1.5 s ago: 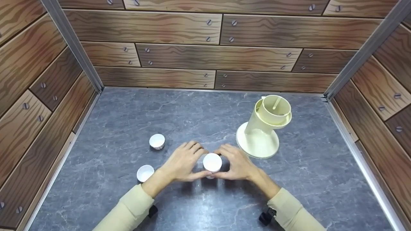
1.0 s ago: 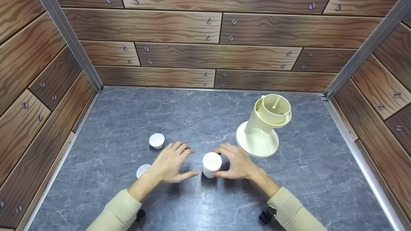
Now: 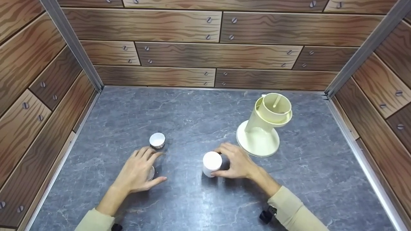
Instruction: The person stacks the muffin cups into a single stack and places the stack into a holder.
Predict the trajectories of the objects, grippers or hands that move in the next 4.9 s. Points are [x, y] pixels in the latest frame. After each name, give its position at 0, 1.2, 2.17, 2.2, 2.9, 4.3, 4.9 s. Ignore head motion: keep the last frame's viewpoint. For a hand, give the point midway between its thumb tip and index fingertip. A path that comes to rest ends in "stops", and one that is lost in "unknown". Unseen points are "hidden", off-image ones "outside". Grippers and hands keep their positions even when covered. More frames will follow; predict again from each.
white paper muffin cup: [150, 173] [150, 173] [148, 173] [148, 174] [158, 172] [189, 164] [196, 164]
left hand: [172, 167] [155, 175] [155, 175] [155, 175] [165, 173] [194, 167] [203, 166]

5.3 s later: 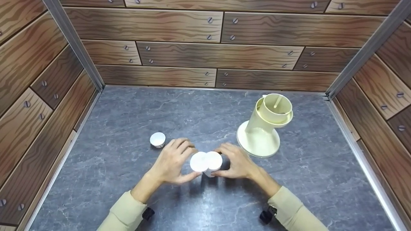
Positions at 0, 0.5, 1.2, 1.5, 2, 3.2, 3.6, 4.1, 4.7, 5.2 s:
white paper muffin cup: [200, 162] [207, 161] [212, 159] stops
left hand: [206, 164] [213, 162] [217, 161] [218, 161] [218, 162] [218, 163] [218, 163] [218, 162] [212, 162] [196, 160]

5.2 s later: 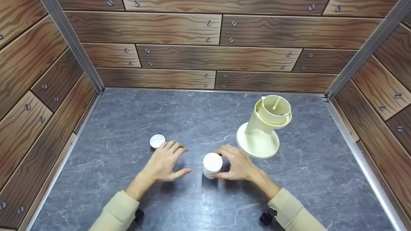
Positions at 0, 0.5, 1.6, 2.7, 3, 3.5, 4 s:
white paper muffin cup: [157, 141] [157, 141] [157, 141] [158, 142] [159, 142] [160, 143] [165, 144]
left hand: [196, 161] [183, 156] [169, 146] [167, 144] [167, 144] [169, 145] [174, 146]

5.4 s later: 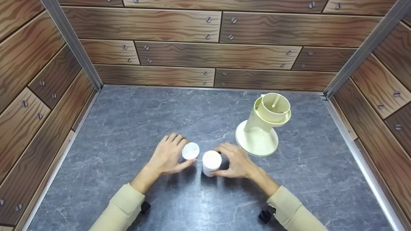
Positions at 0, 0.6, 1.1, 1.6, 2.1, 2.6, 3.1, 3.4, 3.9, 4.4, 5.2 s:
white paper muffin cup: [191, 151] [196, 151] [205, 154] [210, 156] [211, 158] stops
left hand: [199, 153] [205, 153] [214, 156] [218, 158] stops

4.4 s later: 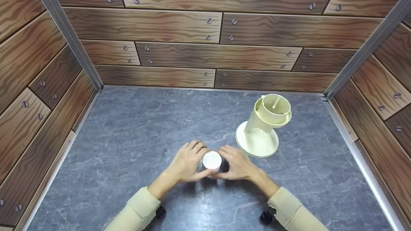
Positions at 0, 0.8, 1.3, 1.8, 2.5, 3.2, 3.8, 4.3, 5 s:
stack of white muffin cups: [212, 165] [212, 165] [212, 165] [216, 162] [222, 160] [231, 158] [238, 156] [245, 151] [253, 141]
white paper muffin cup: [212, 160] [212, 160] [212, 161] [216, 158] [222, 155] [231, 154] [238, 152] [245, 147] [254, 138]
left hand: [219, 163] [219, 162] [219, 163] [222, 161] [227, 160] [233, 160] [239, 158] [245, 153] [253, 144]
right hand: [218, 168] [217, 169] [218, 169] [222, 166] [229, 165] [236, 164] [243, 163] [248, 156] [257, 146]

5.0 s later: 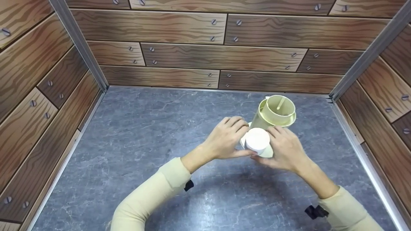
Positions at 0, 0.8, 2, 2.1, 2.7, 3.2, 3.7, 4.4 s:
stack of white muffin cups: [257, 142] [270, 129] [284, 105] [285, 103] [287, 98] [287, 98] [285, 100] [285, 101]
white paper muffin cup: [258, 139] [271, 126] [284, 101] [285, 100] [289, 94] [288, 93] [287, 94] [286, 96]
left hand: [257, 145] [268, 132] [281, 110] [281, 108] stops
right hand: [260, 147] [273, 136] [286, 114] [286, 113] [290, 107] [290, 108] [289, 109] [287, 111]

